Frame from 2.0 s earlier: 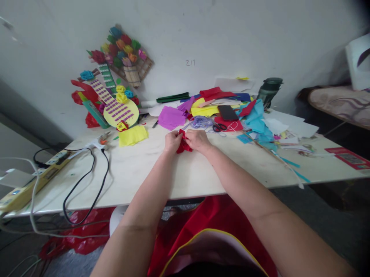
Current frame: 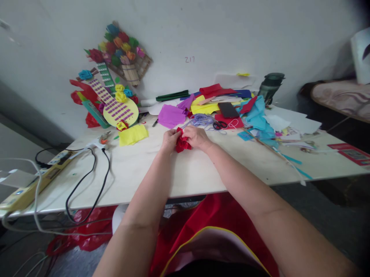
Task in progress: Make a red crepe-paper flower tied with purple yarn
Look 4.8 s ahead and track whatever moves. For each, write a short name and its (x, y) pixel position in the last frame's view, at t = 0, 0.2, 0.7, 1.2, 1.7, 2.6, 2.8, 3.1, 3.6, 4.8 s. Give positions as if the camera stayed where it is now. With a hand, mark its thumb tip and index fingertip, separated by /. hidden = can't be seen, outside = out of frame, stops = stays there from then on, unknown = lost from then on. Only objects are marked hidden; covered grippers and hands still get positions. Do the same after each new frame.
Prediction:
red crepe-paper flower: (183, 142) (183, 141) (184, 138) (186, 138) (188, 140) stops
left hand: (184, 131)/(179, 135) (183, 128)/(180, 133) (182, 128)/(181, 123) (187, 138)/(185, 132) (190, 138)/(187, 138) (190, 138)/(189, 137) (190, 140)/(189, 138) (190, 140)/(188, 140) stops
right hand: (184, 137)/(182, 139) (183, 136)/(184, 137) (187, 132)/(188, 133) (186, 133)/(186, 134) (191, 126)/(190, 130) (189, 135)/(194, 138) stops

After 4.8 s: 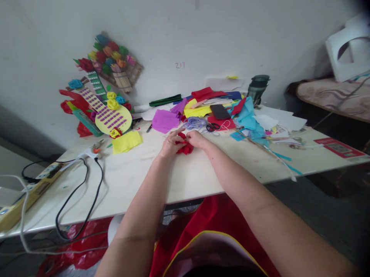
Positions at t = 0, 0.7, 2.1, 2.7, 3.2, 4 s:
red crepe-paper flower: (184, 145) (179, 139) (182, 146) stops
left hand: (186, 144)/(184, 145) (176, 134)/(173, 135) (180, 139)/(178, 139) stops
right hand: (183, 141)/(189, 143) (183, 130)/(184, 135) (183, 137)/(183, 138) stops

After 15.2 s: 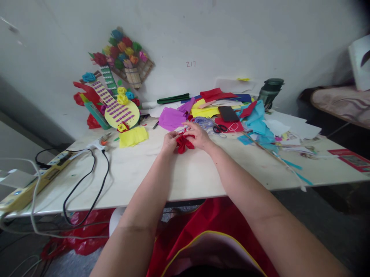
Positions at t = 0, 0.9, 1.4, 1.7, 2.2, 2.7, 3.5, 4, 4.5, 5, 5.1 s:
left hand: (183, 136)/(180, 137) (186, 136)/(181, 138) (186, 139)/(182, 139) (181, 129)/(182, 131) (189, 140)/(184, 134) (186, 140)/(182, 137) (185, 136)/(179, 141) (185, 140)/(180, 142) unknown

